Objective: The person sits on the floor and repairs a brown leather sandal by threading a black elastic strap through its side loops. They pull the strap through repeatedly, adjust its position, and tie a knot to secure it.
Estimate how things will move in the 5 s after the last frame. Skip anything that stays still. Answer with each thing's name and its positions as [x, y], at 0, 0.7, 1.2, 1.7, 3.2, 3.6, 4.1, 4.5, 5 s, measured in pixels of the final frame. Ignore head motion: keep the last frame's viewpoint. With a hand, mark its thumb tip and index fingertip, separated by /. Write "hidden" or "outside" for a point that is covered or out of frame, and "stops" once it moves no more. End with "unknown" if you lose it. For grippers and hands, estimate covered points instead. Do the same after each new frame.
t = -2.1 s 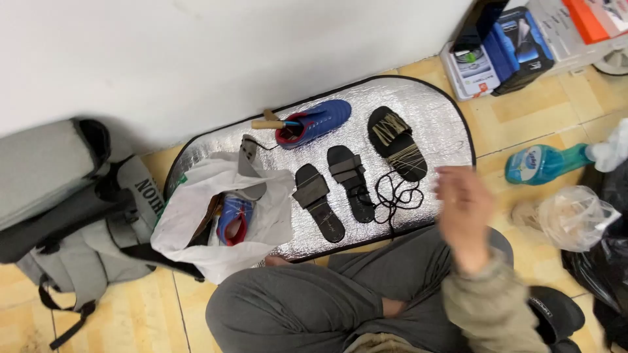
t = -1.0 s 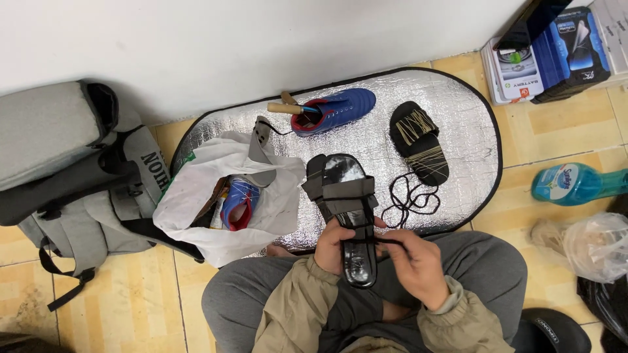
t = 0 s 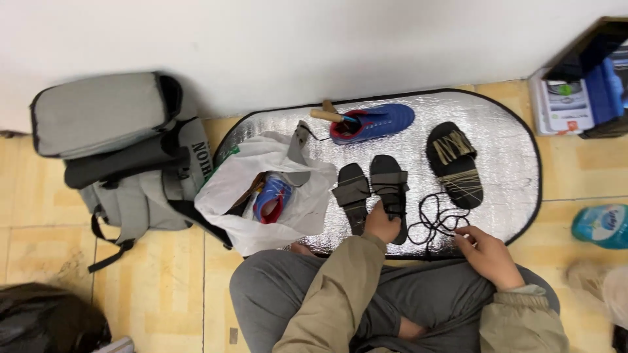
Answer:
brown leather sandal: hidden hidden [238, 187] [253, 183] [231, 169] [362, 231] [391, 252] [393, 262] [375, 292]
black elastic cord: [438, 222] [428, 224] [428, 219] [436, 220] [430, 227] [451, 250] [492, 299] [474, 278] [448, 256]
left hand: [397, 218]/[381, 201] [303, 206]/[299, 196] [213, 198]/[186, 157] [241, 196]/[242, 171] [184, 181]/[211, 163] [328, 257]/[331, 215] [367, 283]/[373, 242] [379, 293]/[384, 264] [360, 312]/[388, 306]
right hand: [459, 240]/[458, 235] [427, 242]/[431, 230] [440, 221]/[439, 216] [437, 238]/[438, 230] [440, 221]/[440, 223] [465, 250]/[453, 249] [464, 305]/[452, 293] [433, 300]/[428, 296] [407, 314]/[392, 314]

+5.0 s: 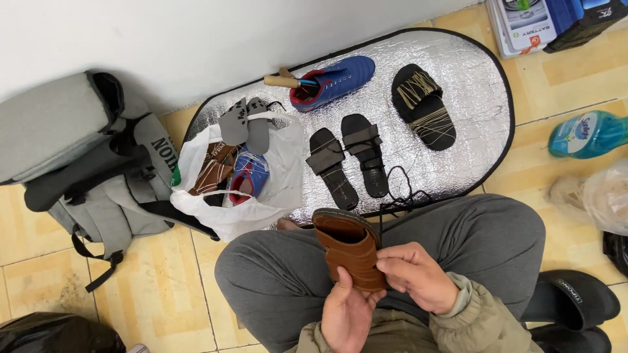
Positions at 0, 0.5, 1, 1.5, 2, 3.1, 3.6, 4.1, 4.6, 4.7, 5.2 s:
brown leather sandal: [350, 250] [351, 275] [359, 281] [353, 277] [351, 263] [371, 232] [375, 224] [377, 226] [375, 228] [376, 231] [376, 226]
black elastic cord: [398, 199] [400, 206] [400, 208] [403, 206] [404, 207] [401, 220] [404, 215] [401, 219] [394, 228] stops
left hand: [340, 272]/[368, 261] [333, 279]/[346, 266] [339, 281]/[354, 276] [335, 266]/[331, 267] [318, 275]/[316, 277] [413, 317]/[418, 317] [397, 300]/[394, 301] [392, 303]/[395, 298] [391, 296]/[396, 300] [389, 301]/[391, 310] [388, 312]/[390, 313]
right hand: [382, 264]/[370, 267] [376, 285]/[389, 300] [375, 286]/[364, 279] [373, 283]/[368, 287] [373, 281]/[373, 275] [388, 248]/[389, 238] [392, 240]/[397, 245] [397, 243]/[395, 239] [397, 243]/[395, 240] [398, 242]/[395, 241] [397, 234]/[399, 238]

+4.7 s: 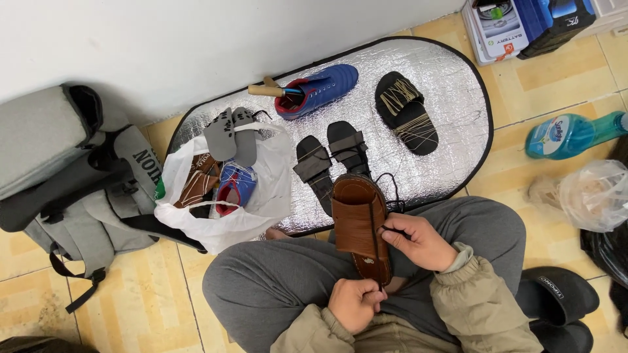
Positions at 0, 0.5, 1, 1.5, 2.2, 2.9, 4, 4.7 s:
brown leather sandal: [361, 227] [362, 221] [360, 225] [362, 230] [371, 237] [365, 228] [355, 250] [370, 237]
black elastic cord: [379, 225] [376, 221] [369, 212] [367, 215] [393, 255] [370, 239] [384, 255] [384, 264]
left hand: [377, 295]/[379, 304] [377, 306]/[379, 307] [365, 277]/[351, 262] [337, 251]/[343, 250] [319, 241]/[367, 218] [332, 242]/[348, 227] [315, 237]/[357, 231] [345, 219]/[363, 221]
right hand: [384, 236]/[380, 236] [382, 228]/[384, 233] [385, 236]/[383, 239] [386, 242]/[386, 248] [400, 260]/[397, 261] [390, 253]/[387, 256] [384, 259]/[375, 239] [429, 251]/[429, 259]

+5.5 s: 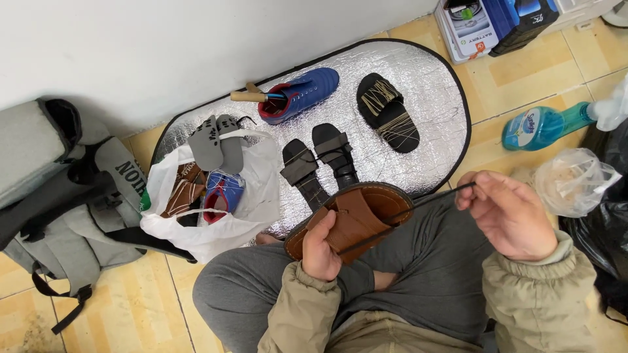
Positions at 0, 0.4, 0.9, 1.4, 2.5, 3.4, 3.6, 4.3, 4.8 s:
brown leather sandal: [351, 222] [361, 211] [357, 202] [366, 196] [379, 215] [376, 217] [374, 217] [381, 219] [378, 227]
black elastic cord: [410, 209] [425, 192] [378, 211] [378, 218] [389, 236] [375, 230] [373, 228] [383, 236] [384, 245]
left hand: [328, 216]/[344, 208] [337, 205]/[350, 198] [329, 196]/[352, 184] [379, 240]/[348, 186] [374, 265]/[376, 241] [353, 258]/[360, 248] [349, 257]/[356, 244] [345, 264]/[357, 250] [345, 262]/[361, 252]
right hand: [485, 177]/[486, 199] [527, 141]/[524, 162] [452, 251]/[450, 261] [349, 311]/[356, 311] [406, 208]/[408, 217] [388, 208]/[398, 210] [389, 208]/[385, 202] [393, 217]/[392, 220] [393, 226]/[391, 229]

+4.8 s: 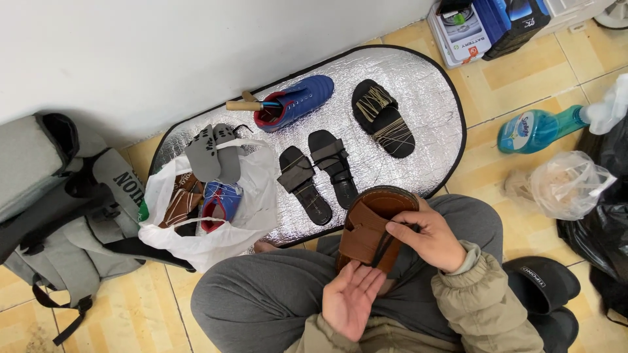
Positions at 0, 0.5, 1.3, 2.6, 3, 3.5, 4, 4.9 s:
brown leather sandal: [377, 229] [372, 234] [370, 233] [332, 223] [330, 222] [320, 220] [313, 183] [326, 192]
black elastic cord: [383, 247] [380, 255] [376, 252] [330, 229] [329, 232] [327, 243] [306, 207] [316, 228]
left hand: [345, 265]/[361, 255] [344, 251]/[360, 233] [339, 245]/[359, 218] [321, 213]/[326, 215] [327, 216]/[321, 216] [306, 212]/[294, 212] [288, 200]/[292, 211] [294, 240]/[296, 248]
right hand: [391, 228]/[390, 231] [386, 237]/[386, 240] [379, 222]/[377, 219] [357, 223]/[356, 211] [368, 221]/[367, 229] [337, 316]/[348, 316] [335, 334]/[345, 334] [339, 256]/[339, 237]

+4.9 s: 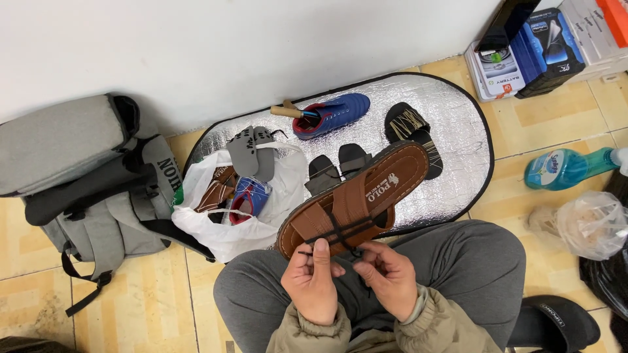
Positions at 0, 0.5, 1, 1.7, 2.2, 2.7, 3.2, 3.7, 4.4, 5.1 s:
brown leather sandal: [353, 203] [364, 206] [372, 217] [380, 242] [385, 239] [388, 239] [390, 243] [393, 262] stops
black elastic cord: [341, 236] [348, 242] [366, 257] [372, 292] [376, 289] [379, 290] [382, 293] [386, 327] [394, 325] [391, 328]
left hand: [320, 245]/[322, 253] [326, 250]/[327, 256] [352, 270]/[354, 275] [364, 298]/[361, 280] [368, 302]/[368, 285] [372, 303]/[371, 285] [373, 307]/[375, 290] [346, 312]/[351, 301] [368, 306]/[385, 303] [370, 308]/[383, 306]
right hand: [359, 266]/[361, 248] [366, 259]/[365, 254] [383, 255]/[379, 254] [418, 280]/[392, 260] [411, 289]/[373, 259] [413, 281]/[383, 264] [418, 282]/[386, 268] [416, 311]/[389, 304] [418, 316]/[390, 309] [420, 308]/[394, 308]

